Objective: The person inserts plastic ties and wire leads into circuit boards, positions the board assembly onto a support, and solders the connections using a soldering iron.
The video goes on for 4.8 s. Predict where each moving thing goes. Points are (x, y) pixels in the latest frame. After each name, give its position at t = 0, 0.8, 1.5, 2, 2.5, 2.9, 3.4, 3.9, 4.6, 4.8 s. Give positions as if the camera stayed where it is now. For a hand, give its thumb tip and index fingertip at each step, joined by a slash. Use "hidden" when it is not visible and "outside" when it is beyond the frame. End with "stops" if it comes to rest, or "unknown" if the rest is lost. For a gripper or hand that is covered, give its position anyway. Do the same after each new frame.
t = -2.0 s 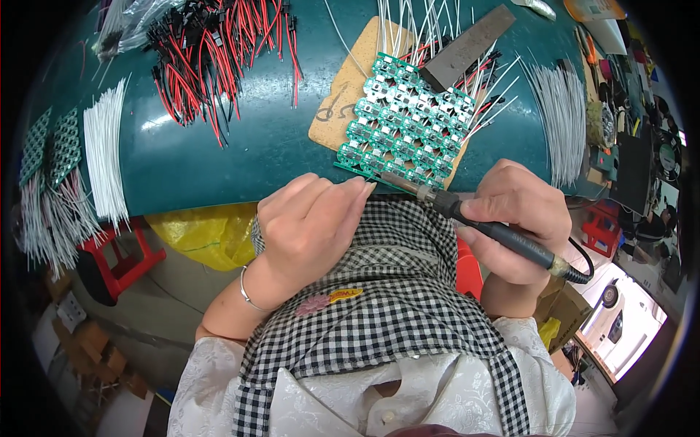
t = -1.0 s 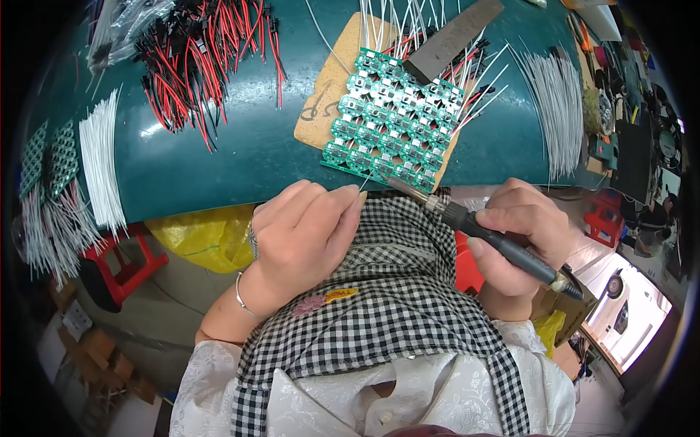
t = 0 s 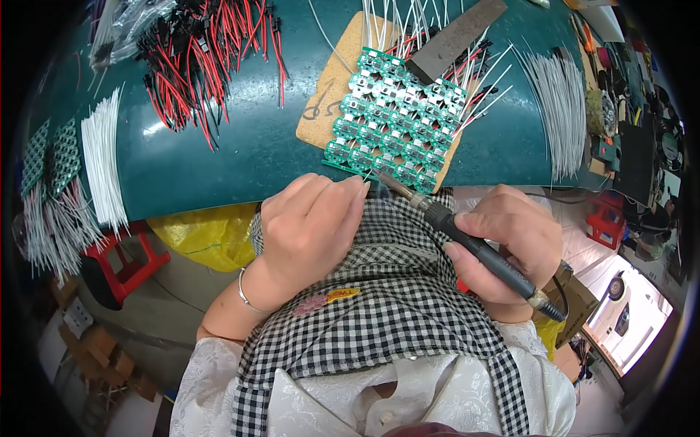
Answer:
black-handled soldering iron: (468, 239) (491, 237) (479, 241) (501, 242) (485, 245) (471, 255) (503, 246) (489, 242) (494, 241) (495, 242)
thin silver solder wire: (366, 178) (376, 190) (379, 184) (388, 193) (385, 188) (385, 183) (394, 193) (384, 189) (396, 190) (389, 187)
left hand: (358, 190)/(358, 186) (363, 201)/(362, 201) (370, 192)/(370, 190) (372, 205)/(372, 205) (373, 200)/(372, 196) (377, 192)/(377, 190) (379, 208)/(379, 206) (371, 202)/(373, 199) (387, 201)/(387, 196) (382, 197)/(380, 196)
right hand: (452, 242)/(467, 223) (477, 246)/(492, 224) (465, 254)/(471, 228) (489, 254)/(506, 234) (468, 247)/(485, 231) (458, 255)/(472, 241) (489, 251)/(506, 233) (476, 247)/(488, 227) (487, 252)/(492, 229) (482, 250)/(485, 231)

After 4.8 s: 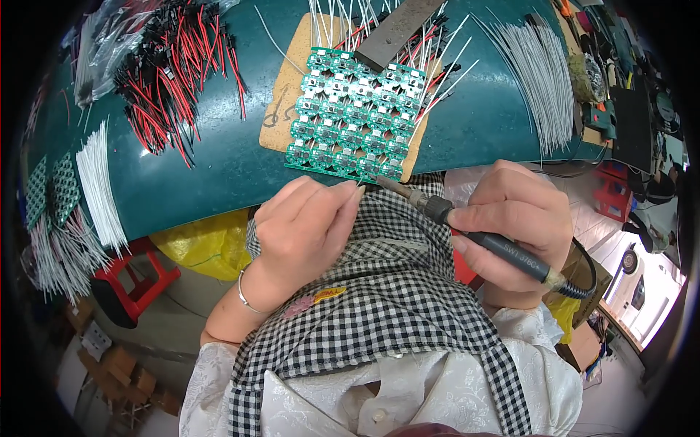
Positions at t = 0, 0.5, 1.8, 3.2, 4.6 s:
black-handled soldering iron: (472, 228) (492, 233) (468, 251) (492, 234) (485, 220)
thin silver solder wire: (361, 182) (376, 192) (371, 195) (374, 194) (377, 170)
left hand: (355, 193)/(351, 193) (361, 206)/(362, 201) (356, 203)/(356, 207) (367, 202)/(363, 203) (364, 180)/(361, 175)
right hand: (461, 238)/(458, 217) (479, 244)/(494, 220) (452, 248)/(462, 228) (480, 246)/(485, 220) (467, 227)/(475, 202)

